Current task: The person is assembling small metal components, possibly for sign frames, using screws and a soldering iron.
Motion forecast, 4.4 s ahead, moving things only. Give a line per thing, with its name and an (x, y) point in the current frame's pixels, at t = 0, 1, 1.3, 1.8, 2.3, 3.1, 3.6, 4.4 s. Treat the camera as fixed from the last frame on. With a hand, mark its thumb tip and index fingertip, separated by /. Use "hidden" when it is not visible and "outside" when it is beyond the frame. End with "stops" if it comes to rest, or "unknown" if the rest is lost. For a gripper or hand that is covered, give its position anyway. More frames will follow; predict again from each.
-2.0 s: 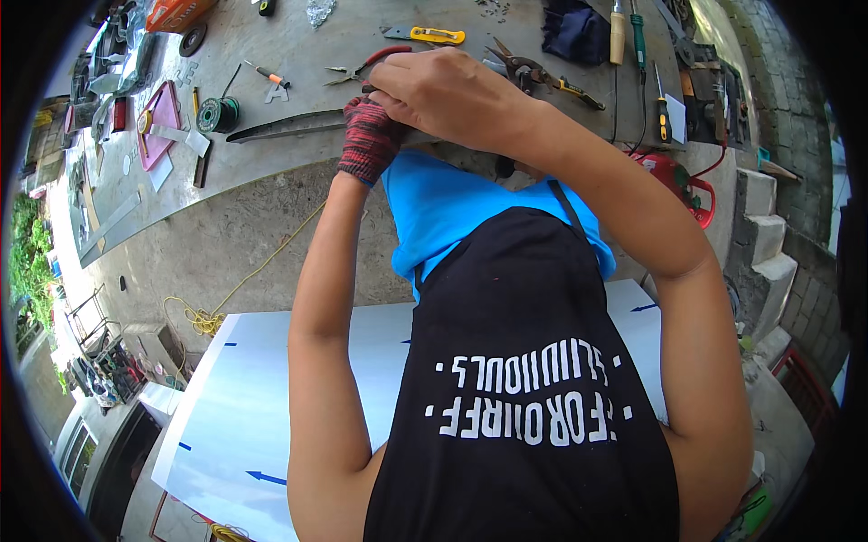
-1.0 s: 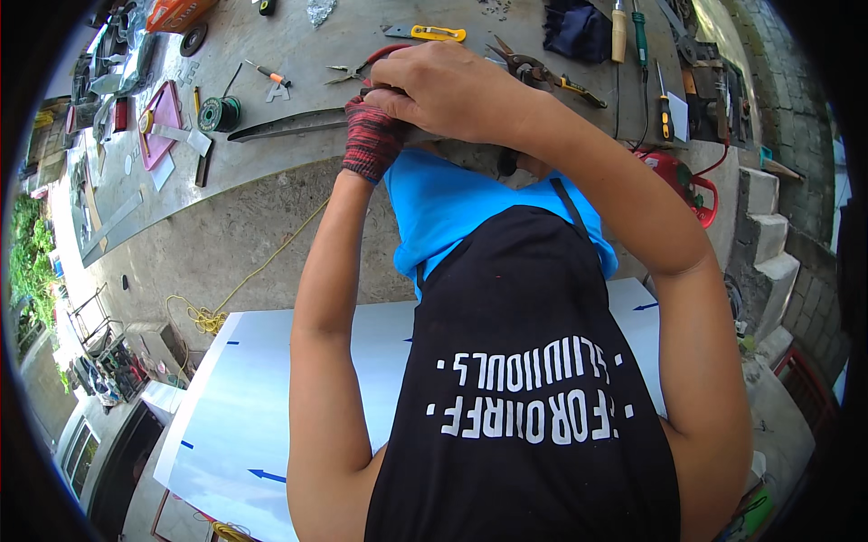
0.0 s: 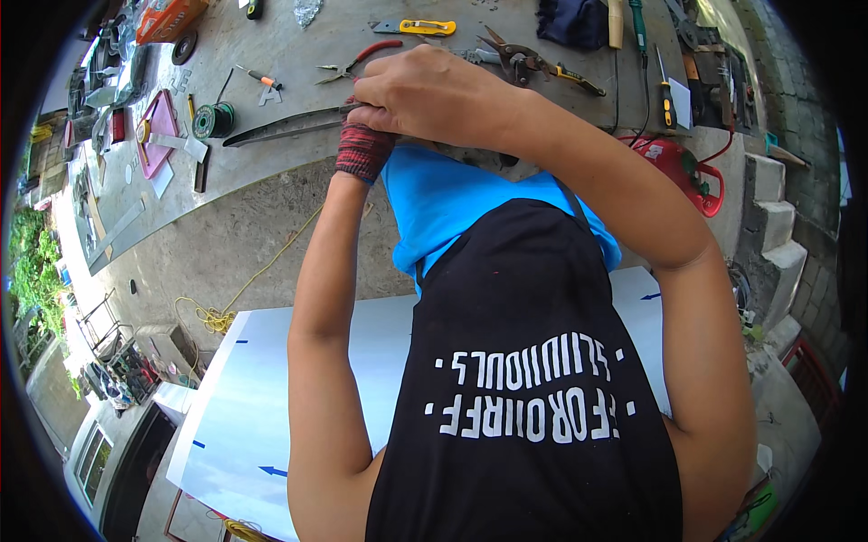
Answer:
T-shaped rusty metal tool: (390, 86) (376, 78) (370, 84) (378, 93) (388, 95) (390, 120) (393, 112) (374, 136)
left hand: (402, 106)/(402, 101) (415, 109)/(412, 97) (412, 105)/(408, 94) (409, 102)/(409, 96) (406, 114)/(416, 99) (405, 120)/(413, 109) stops
right hand: (354, 120)/(378, 100) (373, 95)/(403, 81) (370, 95)/(406, 82) (365, 112)/(399, 93) (451, 15)/(452, 10) (450, 118)/(441, 113) (450, 116)/(433, 111) (508, 110)/(503, 101)

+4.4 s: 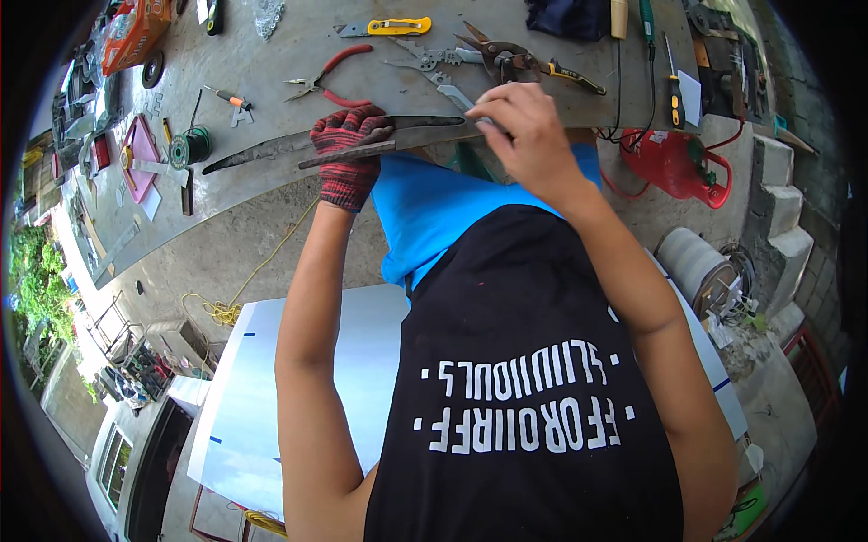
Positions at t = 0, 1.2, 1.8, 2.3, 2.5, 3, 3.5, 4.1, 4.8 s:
T-shaped rusty metal tool: (349, 153) (358, 184) (347, 140) (347, 144) (344, 156) (344, 183) (349, 192) (354, 190) (360, 187)
right hand: (486, 122)/(481, 113) (515, 101)/(502, 96) (552, 127)/(540, 125) (569, 130)/(557, 125) (572, 123)/(561, 118) (587, 96)/(576, 89) outside outside outside

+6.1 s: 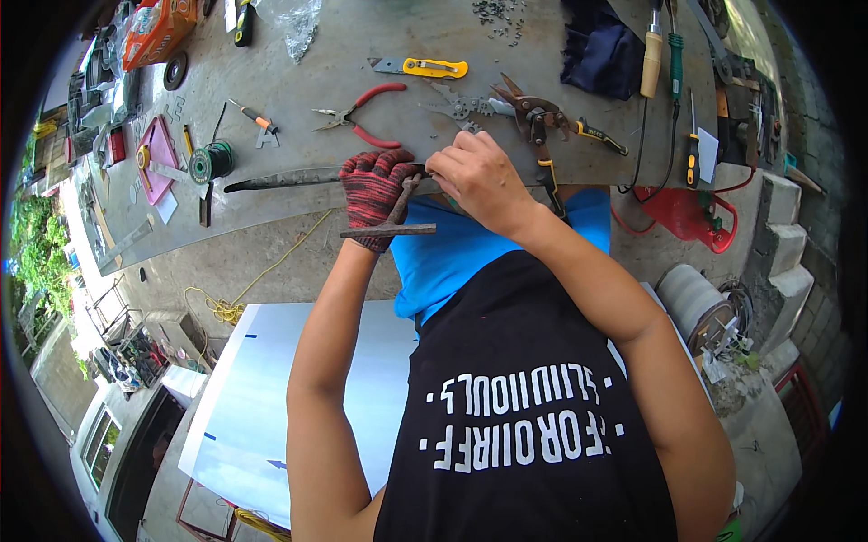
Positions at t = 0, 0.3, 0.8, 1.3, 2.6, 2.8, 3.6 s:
thin metal flux applicator strip: hidden hidden hidden outside (437, 165) stops
right hand: (442, 177)/(437, 170) (452, 162)/(451, 152) outside outside (446, 167)/(439, 157) (444, 168)/(437, 158) (457, 182)/(446, 170)

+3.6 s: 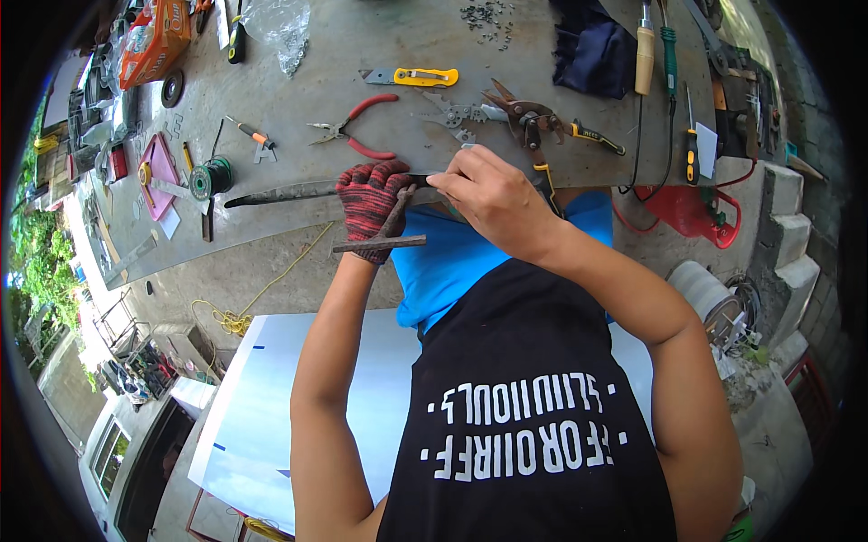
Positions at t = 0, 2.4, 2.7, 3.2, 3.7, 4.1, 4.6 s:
thin metal flux applicator strip: (423, 178) (434, 177) (433, 177) (442, 175) (557, 2) outside outside
right hand: (451, 192)/(439, 180) (456, 182)/(445, 170) (455, 183)/(444, 172) (460, 182)/(450, 169) (570, 10)/(564, 1) outside (656, 28)/(673, 28)

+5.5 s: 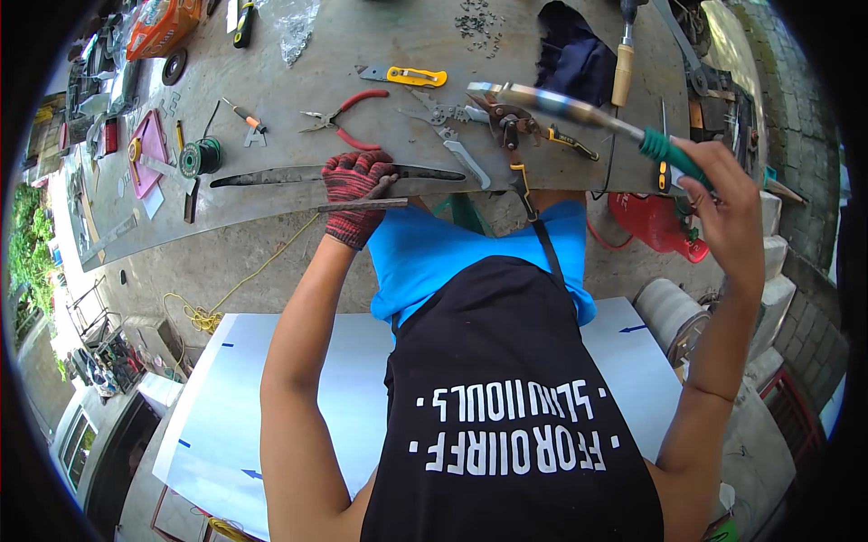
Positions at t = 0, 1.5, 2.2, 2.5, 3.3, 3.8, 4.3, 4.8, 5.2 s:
T-shaped rusty metal tool: (364, 203) (393, 219) (405, 241) (404, 239) (401, 237) (399, 235) (401, 232) (397, 216) (388, 205)
green-handled soldering iron: (652, 144) (479, 178) (482, 189) (480, 190) (471, 179) (475, 184) (472, 181) (462, 171) (458, 172)
right hand: (683, 178)/(679, 140) (551, 203)/(525, 167) (550, 221)/(515, 176) (557, 225)/(511, 179) (533, 207)/(511, 169) (541, 218)/(513, 179) (553, 217)/(507, 172) (539, 205)/(503, 168) (538, 184)/(499, 151)

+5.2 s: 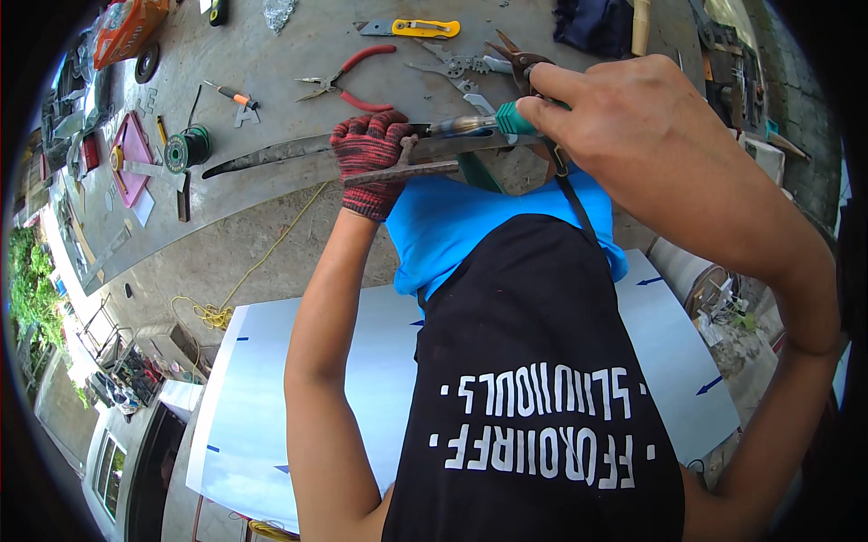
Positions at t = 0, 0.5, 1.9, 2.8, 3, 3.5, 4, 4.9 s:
T-shaped rusty metal tool: (401, 169) (400, 175) (419, 202) (419, 184) (404, 162) (399, 165) (410, 203) (417, 198)
green-handled soldering iron: (511, 119) (508, 123) (519, 137) (491, 129) (489, 117) (495, 113) (493, 117) (499, 130)
right hand: (594, 132)/(548, 97) (584, 139)/(545, 109) (607, 177)/(553, 126) (582, 162)/(546, 128) (568, 129)/(553, 103) (566, 127)/(551, 106) (585, 152)/(549, 113) (586, 173)/(552, 126)

